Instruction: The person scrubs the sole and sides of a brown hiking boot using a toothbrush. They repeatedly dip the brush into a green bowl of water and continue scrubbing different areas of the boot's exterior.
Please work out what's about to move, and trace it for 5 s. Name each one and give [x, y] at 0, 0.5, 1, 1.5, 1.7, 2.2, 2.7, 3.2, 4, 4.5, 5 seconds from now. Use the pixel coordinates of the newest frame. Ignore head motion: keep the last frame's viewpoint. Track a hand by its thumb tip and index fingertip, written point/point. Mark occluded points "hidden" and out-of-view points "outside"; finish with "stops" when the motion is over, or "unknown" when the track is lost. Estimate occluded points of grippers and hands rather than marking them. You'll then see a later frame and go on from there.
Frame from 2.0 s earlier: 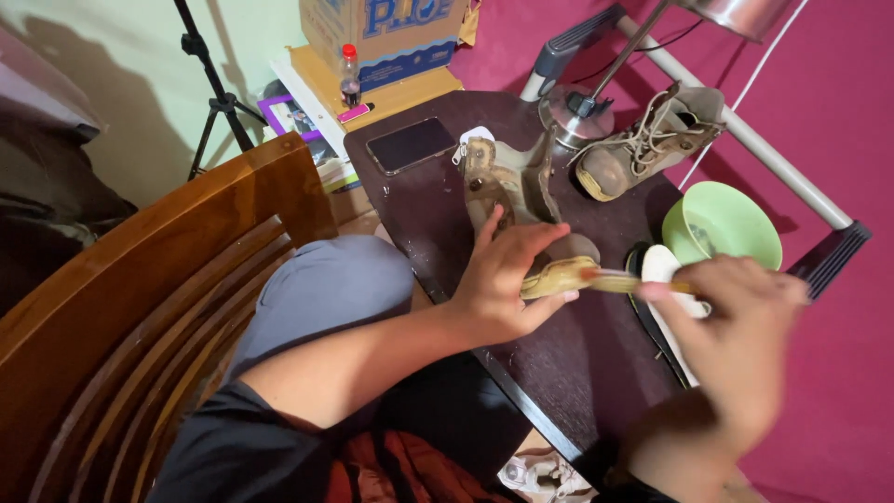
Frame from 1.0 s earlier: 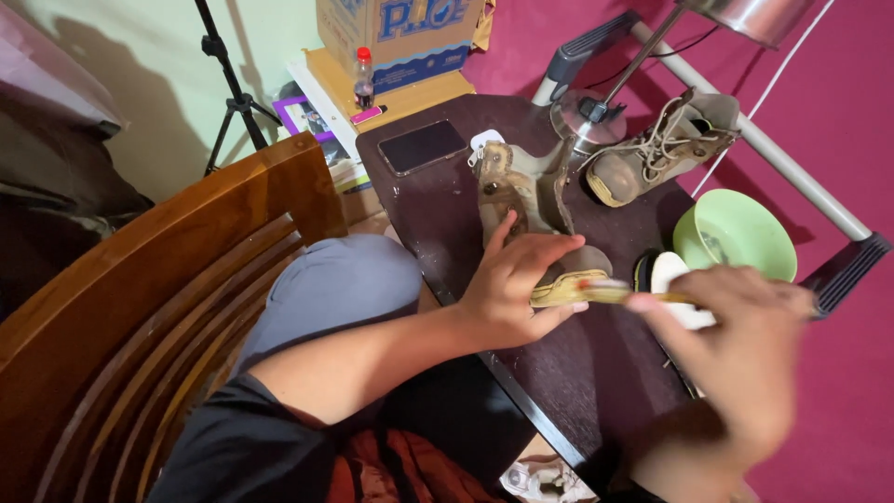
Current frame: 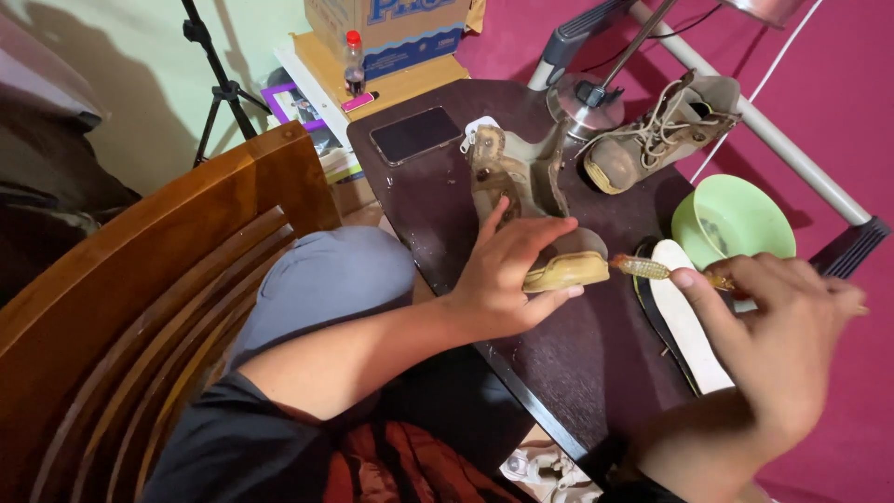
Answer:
yellow toothbrush: [673, 275] [684, 273] [631, 275] [624, 289] [670, 281] [618, 282] [655, 285] [653, 288] [633, 307] [632, 266] [644, 282]
left hand: [575, 291]/[569, 226] [571, 287]/[564, 223] [574, 292]/[568, 228] [574, 294]/[574, 230] [573, 291]/[567, 224] [575, 298]/[576, 234] [576, 299]/[578, 235] [577, 304]/[588, 245] [578, 302]/[585, 245] [567, 278]/[578, 228] [576, 295]/[587, 249]
right hand: [679, 273]/[706, 297] [685, 272]/[710, 293] [631, 276]/[649, 284] [621, 293]/[647, 300] [672, 282]/[696, 297] [610, 282]/[638, 297] [665, 282]/[677, 293] [654, 287]/[677, 302] [624, 310]/[641, 312] [670, 307]/[643, 268] [684, 326]/[656, 284]

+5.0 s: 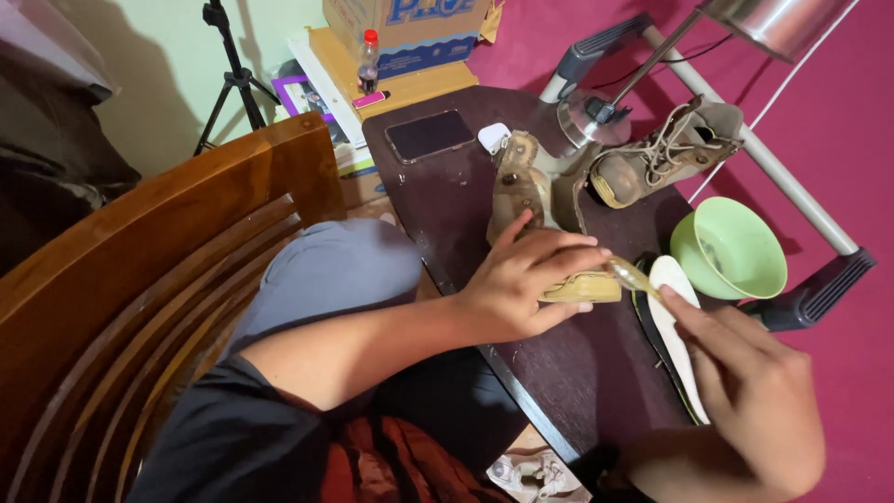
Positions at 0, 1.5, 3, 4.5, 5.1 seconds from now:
yellow toothbrush: [654, 292] [648, 289] [636, 317] [642, 294] [623, 305]
left hand: [585, 302]/[601, 257] [586, 302]/[588, 237] [584, 305]/[593, 245] stops
right hand: [690, 337]/[665, 294] [687, 330]/[660, 294] [673, 344]/[638, 312] [674, 334]/[647, 292] [664, 342]/[629, 301]

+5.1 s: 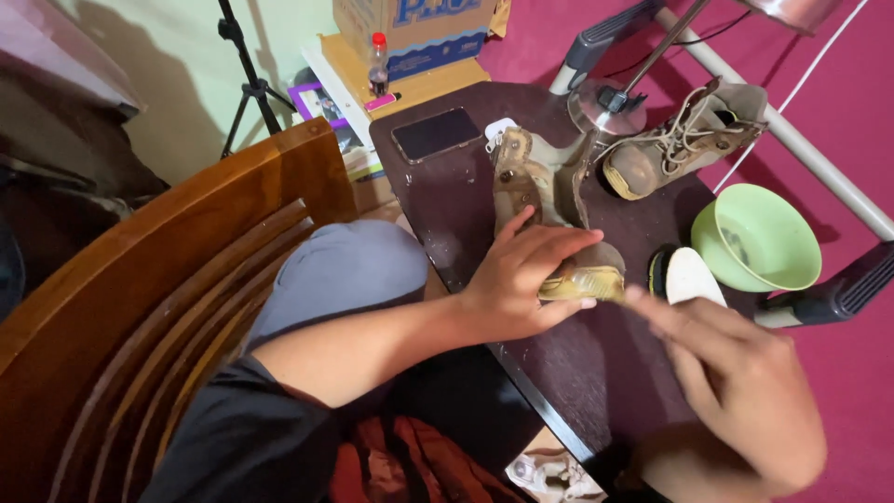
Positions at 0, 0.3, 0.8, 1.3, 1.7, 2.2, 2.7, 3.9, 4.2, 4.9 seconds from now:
yellow toothbrush: [626, 298] [625, 297] [626, 288] [650, 299] [644, 314] [675, 307] [625, 302] [651, 302] [632, 315] [654, 293]
right hand: [670, 336]/[631, 294] [674, 340]/[632, 293] [676, 334]/[635, 288] [701, 340]/[662, 300] [701, 354]/[662, 308] [719, 343]/[687, 303] [677, 336]/[632, 297] [703, 349]/[662, 301] [683, 360]/[640, 317] [703, 332]/[663, 291]

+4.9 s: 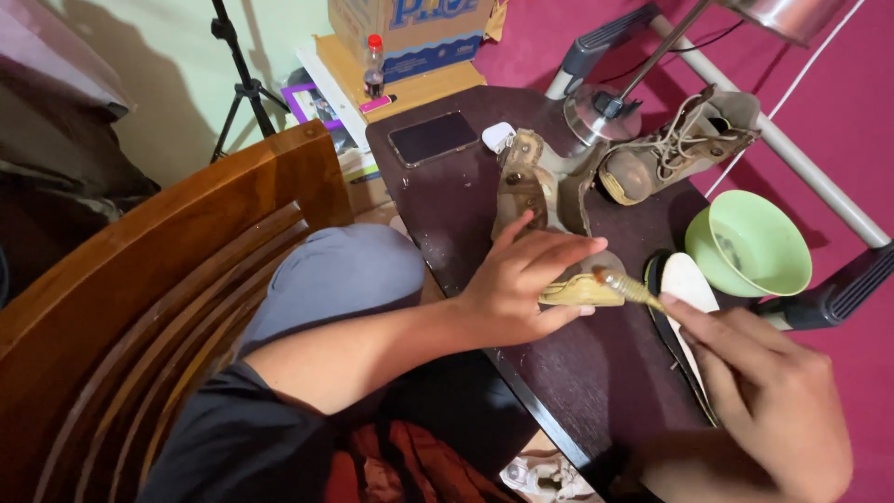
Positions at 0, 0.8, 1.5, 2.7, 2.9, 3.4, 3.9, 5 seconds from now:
unlaced brown hiking boot: [555, 215] [554, 214] [544, 193] [550, 196] [550, 196] [551, 195] [551, 195] [543, 195]
yellow toothbrush: [657, 303] [639, 321] [721, 308] [765, 265] [770, 258] [753, 262] [858, 267] [686, 291]
left hand: [582, 305]/[597, 244] [578, 300]/[596, 242] [581, 280]/[583, 205] [578, 274]/[577, 203] stops
right hand: [706, 343]/[665, 302] [690, 356]/[644, 319] [778, 350]/[739, 315] [805, 299]/[780, 278] [801, 272]/[808, 258] [775, 269]/[775, 260] [883, 289]/[886, 271] [789, 358]/[801, 329]

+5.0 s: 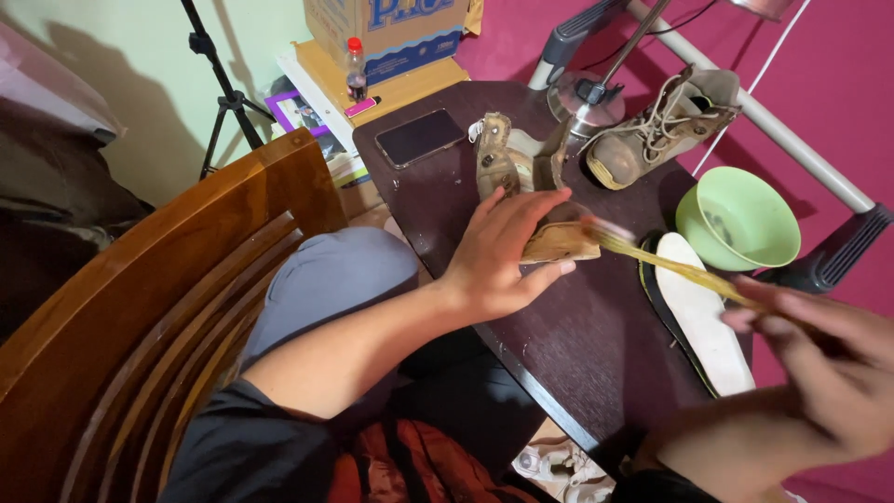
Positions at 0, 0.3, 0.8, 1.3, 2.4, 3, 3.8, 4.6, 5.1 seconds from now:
unlaced brown hiking boot: [534, 186] [533, 186] [542, 199] [542, 204] [540, 201] [535, 194] [536, 196] [539, 203] [543, 217]
yellow toothbrush: [680, 270] [665, 258] [633, 277] [652, 282] [649, 296] [659, 278] [672, 273] [645, 293] [641, 321]
left hand: [568, 265]/[566, 198] [569, 268]/[569, 198] [574, 283]/[585, 223] [577, 292]/[590, 231] [573, 287]/[586, 224] [568, 278]/[577, 212] [569, 282]/[579, 216] [572, 290]/[585, 226] [579, 312]/[593, 244]
right hand: [784, 327]/[793, 298] [743, 298]/[714, 267] [704, 300]/[686, 283] [712, 321]/[692, 302] [724, 310]/[703, 292] [729, 294]/[712, 281] [728, 305]/[707, 287] [721, 309]/[697, 289] [710, 354]/[695, 328]

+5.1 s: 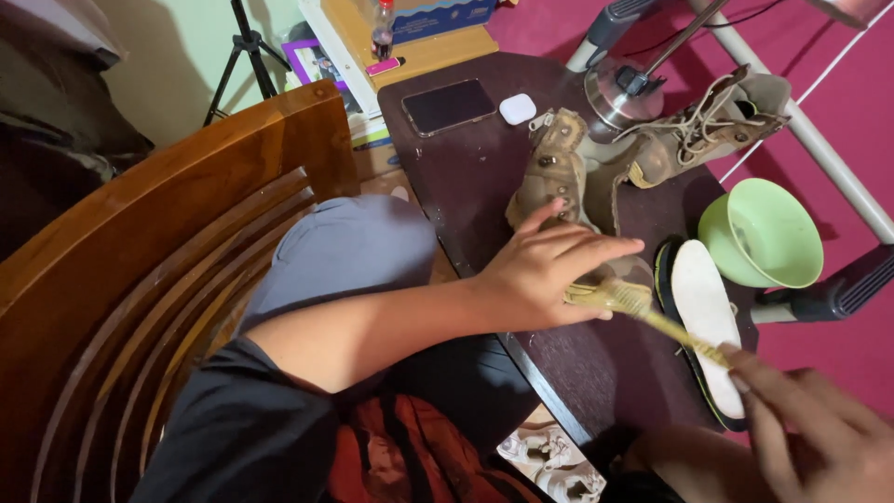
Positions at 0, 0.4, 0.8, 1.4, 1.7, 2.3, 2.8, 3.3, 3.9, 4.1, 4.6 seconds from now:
unlaced brown hiking boot: [581, 210] [581, 216] [581, 214] [568, 185] [572, 196] [599, 221] [599, 220] [599, 220] [604, 223] [604, 219] [595, 213]
yellow toothbrush: [673, 333] [652, 347] [663, 342] [742, 305] [737, 309] [726, 305] [733, 306] [712, 328] [727, 307] [730, 304] [729, 281]
left hand: [604, 313]/[634, 246] [593, 302]/[635, 257] [611, 304]/[633, 248] [624, 271]/[616, 205] [629, 252]/[633, 174] [625, 314]/[651, 208] [627, 309]/[644, 204] [623, 314]/[646, 212] [600, 295]/[639, 194] [597, 289]/[633, 185] [597, 272]/[615, 181]
right hand: [743, 376]/[733, 348] [736, 384]/[716, 354] [747, 383]/[729, 351] [798, 371]/[807, 343] [790, 373]/[803, 342] [792, 370]/[798, 332] [787, 370]/[792, 346] [775, 377]/[772, 355] [775, 372]/[771, 336] [770, 367]/[772, 333] [774, 348]/[770, 314]

